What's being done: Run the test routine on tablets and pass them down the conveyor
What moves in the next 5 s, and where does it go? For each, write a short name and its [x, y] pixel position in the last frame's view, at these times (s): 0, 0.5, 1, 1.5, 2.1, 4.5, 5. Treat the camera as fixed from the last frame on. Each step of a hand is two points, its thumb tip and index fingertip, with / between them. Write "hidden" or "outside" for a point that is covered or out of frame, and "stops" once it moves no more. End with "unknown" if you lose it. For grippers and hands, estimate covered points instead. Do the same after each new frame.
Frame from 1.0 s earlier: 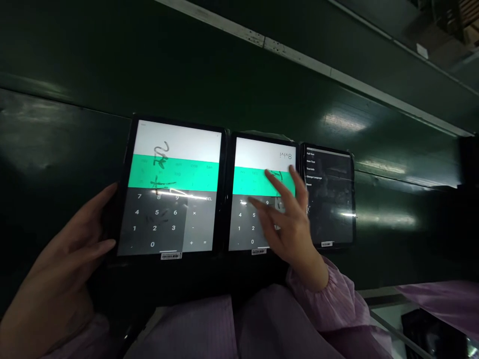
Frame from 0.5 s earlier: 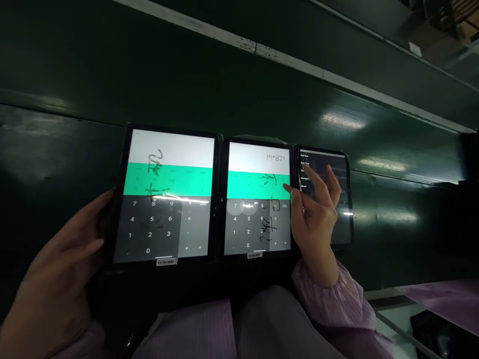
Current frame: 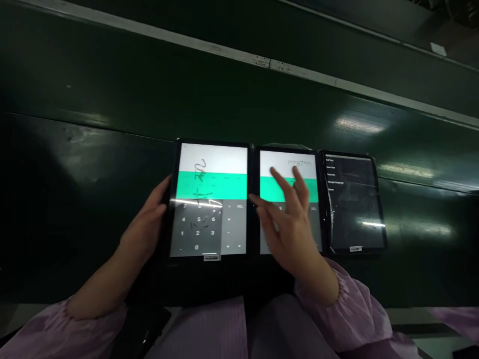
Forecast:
black tray of three tablets with handwriting on the screen film: [288, 201] [282, 200] [286, 200] [284, 198] [284, 200] [278, 211] [280, 209]
left hand: [171, 201]/[175, 177] [173, 207]/[171, 176] [184, 197]/[172, 172] [176, 197]/[171, 173] [168, 192]/[171, 174] unknown
right hand: [264, 204]/[251, 197] [238, 193]/[227, 186] [205, 214]/[194, 207] [232, 194]/[222, 186] [256, 192]/[245, 185] [390, 204]/[386, 195] [355, 221]/[332, 218]

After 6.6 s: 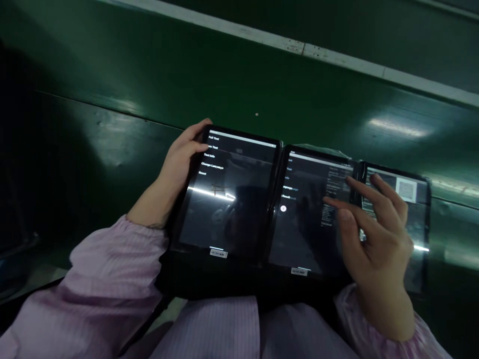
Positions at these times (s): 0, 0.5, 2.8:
right hand: [342, 208]/[323, 201] [331, 195]/[320, 178] [364, 233]/[347, 215]

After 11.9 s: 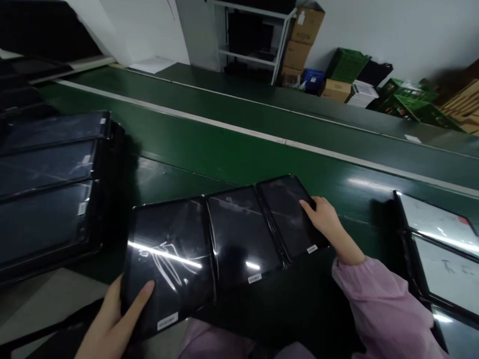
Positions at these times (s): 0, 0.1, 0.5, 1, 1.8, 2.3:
black tray of three tablets: [241, 236] [256, 235] [282, 255] [295, 253] [300, 247] [303, 247]
right hand: [298, 199]/[305, 198] [314, 207]/[320, 208] [365, 256]/[368, 257] [372, 246]/[370, 238] [370, 239]/[368, 231] [332, 239]/[324, 227]

